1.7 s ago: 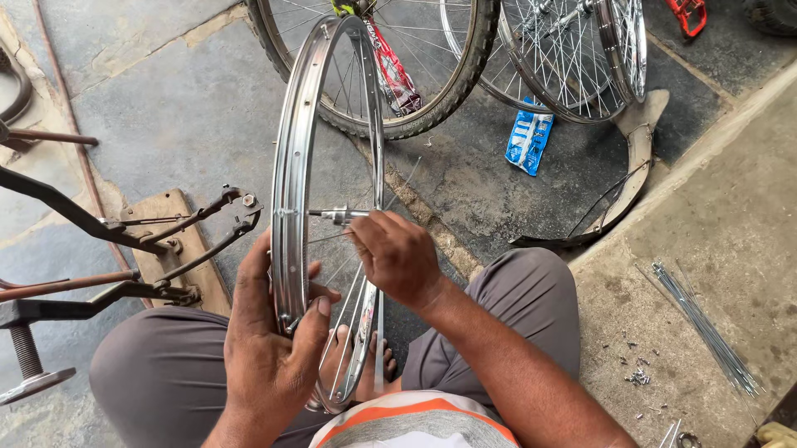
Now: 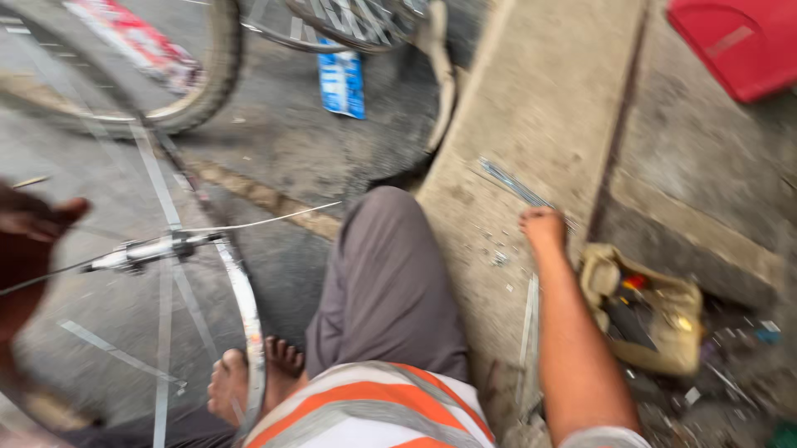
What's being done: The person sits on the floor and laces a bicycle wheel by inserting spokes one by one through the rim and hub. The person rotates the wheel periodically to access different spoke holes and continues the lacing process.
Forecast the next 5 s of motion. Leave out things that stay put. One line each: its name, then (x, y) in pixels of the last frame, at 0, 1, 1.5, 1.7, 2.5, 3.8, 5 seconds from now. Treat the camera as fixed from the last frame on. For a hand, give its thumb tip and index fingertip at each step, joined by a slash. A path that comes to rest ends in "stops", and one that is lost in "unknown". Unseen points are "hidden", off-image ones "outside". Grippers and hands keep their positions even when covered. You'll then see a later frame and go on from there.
silver bicycle wheel rim with hub and spokes: (131, 255) outside (68, 293) (28, 303) (54, 296) (70, 278) (76, 234)
left hand: outside/(20, 178) outside outside/(2, 190) outside/(6, 173) outside/(11, 153) (7, 236)/(26, 221) (133, 331)/(6, 278)
right hand: (524, 207)/(521, 205) outside outside outside outside outside (261, 166)/(254, 185)

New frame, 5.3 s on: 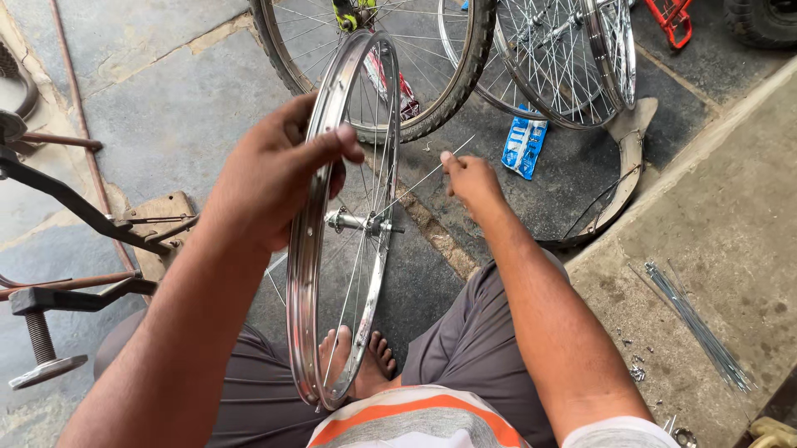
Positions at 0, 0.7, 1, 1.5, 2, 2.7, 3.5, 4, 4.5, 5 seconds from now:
silver bicycle wheel rim with hub and spokes: (345, 221) (337, 221) (327, 231) (309, 234) (314, 233) (308, 229) (319, 232) (322, 230) (319, 220) (344, 218)
left hand: (349, 133)/(338, 94) (334, 144)/(356, 132) (334, 143)/(360, 135) (342, 140)/(371, 140) (343, 144)/(372, 134) (343, 142)/(376, 138) (342, 145)/(375, 139) (334, 146)/(359, 127) (294, 180)/(302, 170) (314, 246)/(315, 234)
right hand: (445, 157)/(446, 173) (645, 329)/(664, 316) (488, 155)/(492, 128) (297, 109)/(246, 90) (302, 98)/(303, 82) (285, 82)/(267, 76) (299, 91)/(299, 77) (345, 59)/(336, 35) (409, 222)/(396, 220) (378, 256)/(372, 242)

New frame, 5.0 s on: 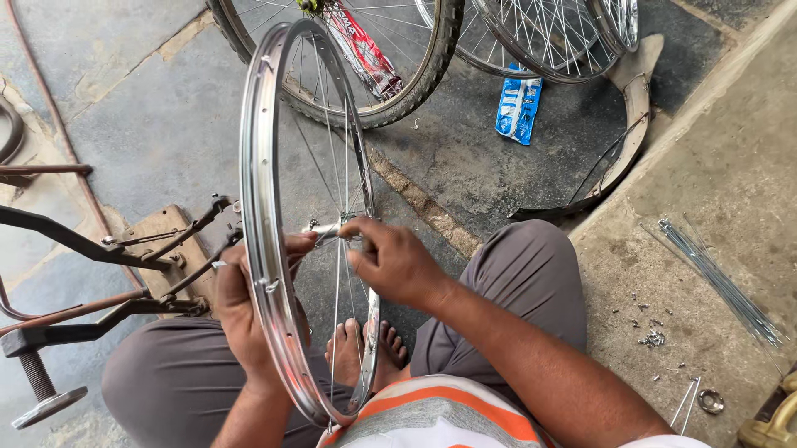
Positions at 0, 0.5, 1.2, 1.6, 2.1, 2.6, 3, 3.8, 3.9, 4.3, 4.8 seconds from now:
silver bicycle wheel rim with hub and spokes: (311, 227) (345, 207) (283, 189) (302, 185) (307, 199) (273, 217) (303, 220) (314, 218) (289, 224) (323, 198) (334, 186)
left hand: (270, 269)/(274, 254) (331, 288)/(294, 220) (217, 242)/(205, 191) (253, 235)/(241, 190) (240, 264)/(249, 226) (326, 214)/(325, 199) (318, 207)/(321, 212) (295, 237)/(300, 228) (294, 248)/(293, 242) (303, 209)/(303, 206) (310, 186)/(310, 189)
right hand: (360, 258)/(353, 243) (348, 266)/(349, 257) (405, 278)/(390, 263) (639, 286)/(642, 290) (422, 224)/(420, 198) (346, 225)/(343, 195) (298, 77)/(306, 120) (240, 150)/(271, 182) (199, 105)/(244, 159) (300, 245)/(325, 237) (426, 236)/(438, 223)

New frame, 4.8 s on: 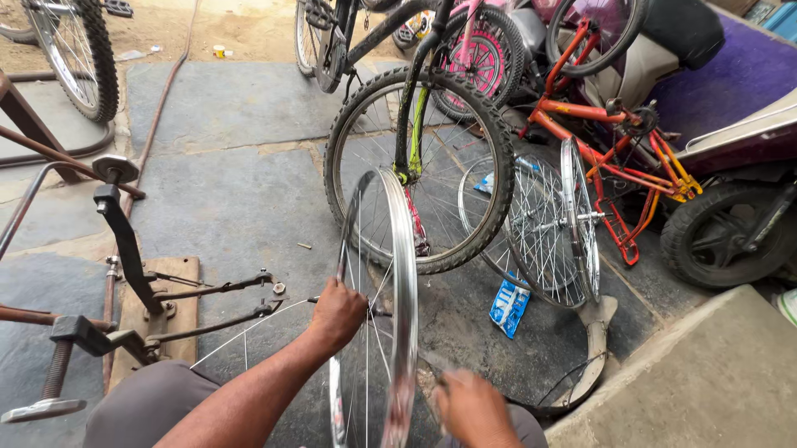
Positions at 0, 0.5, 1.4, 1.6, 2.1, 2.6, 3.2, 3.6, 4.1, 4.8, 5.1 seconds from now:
silver bicycle wheel rim with hub and spokes: (374, 311) (384, 325) (349, 330) (346, 324) (347, 325) (349, 327) (369, 333) (368, 336) (363, 334) (307, 293) (347, 311)
left hand: (356, 303)/(353, 305) (359, 311)/(356, 314) (359, 327)/(358, 329) (356, 328)/(350, 333) (357, 338)/(348, 341) (357, 345)/(353, 342) (373, 332)/(375, 329) (362, 347)/(355, 342) (362, 342)/(358, 341) (332, 341)/(330, 337) (359, 341)/(359, 336)
right hand: (437, 387)/(447, 380) (409, 245)/(408, 260) (406, 311)/(417, 313) (383, 320)/(388, 319) (356, 376)/(362, 358) (352, 392)/(370, 329) (381, 335)/(383, 315) (378, 352)/(375, 331) (386, 334)/(384, 316) (388, 358)/(389, 335) (420, 322)/(420, 305)

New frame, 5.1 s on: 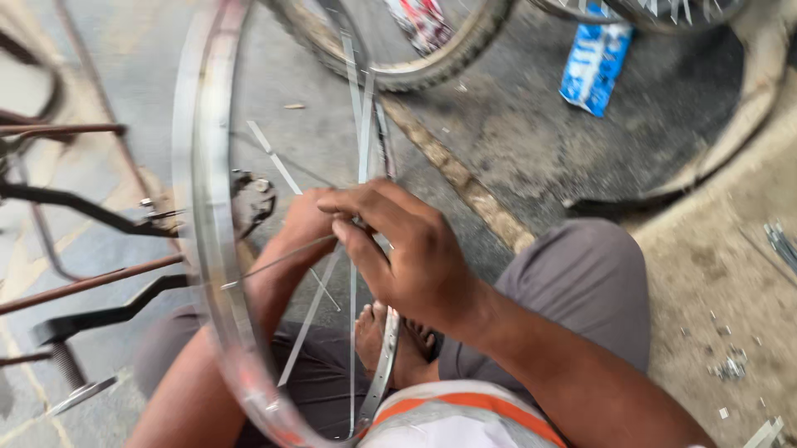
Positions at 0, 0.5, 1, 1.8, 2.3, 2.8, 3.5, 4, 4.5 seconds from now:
silver bicycle wheel rim with hub and spokes: (286, 218) (307, 249) (273, 276) (283, 271) (288, 284) (285, 288) (337, 197) (343, 191) (326, 243)
left hand: (357, 218)/(357, 212) (359, 199)/(355, 179) (235, 333)/(281, 285) (230, 313)/(277, 275) (243, 312)/(285, 281) (242, 307)/(284, 274) (395, 291)/(409, 299) (382, 300)/(391, 298) (337, 267)/(343, 235)
right hand: (345, 229)/(333, 203) (233, 291)/(212, 221) (423, 171)/(421, 120) (362, 137)/(393, 146) (372, 153)/(386, 157) (283, 203)/(278, 168) (567, 256)/(575, 237) (744, 403)/(755, 397) (697, 295)/(697, 285)

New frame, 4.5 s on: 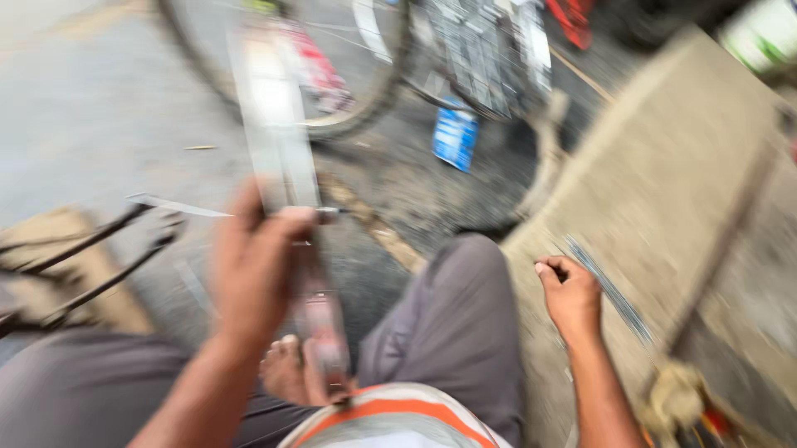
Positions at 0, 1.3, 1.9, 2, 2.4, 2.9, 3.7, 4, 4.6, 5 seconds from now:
silver bicycle wheel rim with hub and spokes: (293, 205) (220, 235) (235, 210) (230, 210) (228, 214) (220, 209) (239, 223) (244, 238) (264, 240) (247, 229)
left hand: (302, 225)/(306, 201) (276, 226)/(283, 199) (293, 213)/(307, 200) (298, 208)/(308, 204) (287, 206)/(301, 199) (264, 210)/(279, 189) (263, 236)/(282, 212) (249, 246)/(273, 214) (173, 42)/(193, 74) (328, 331)/(305, 345)
right hand: (540, 270)/(539, 265) (255, 207)/(249, 185) (292, 220)/(282, 197) (280, 225)/(269, 198) (257, 227)/(250, 200) (245, 233)/(230, 202) (233, 261)/(223, 239) (225, 282)/(217, 261) (227, 334)/(220, 276) (495, 288)/(499, 273)

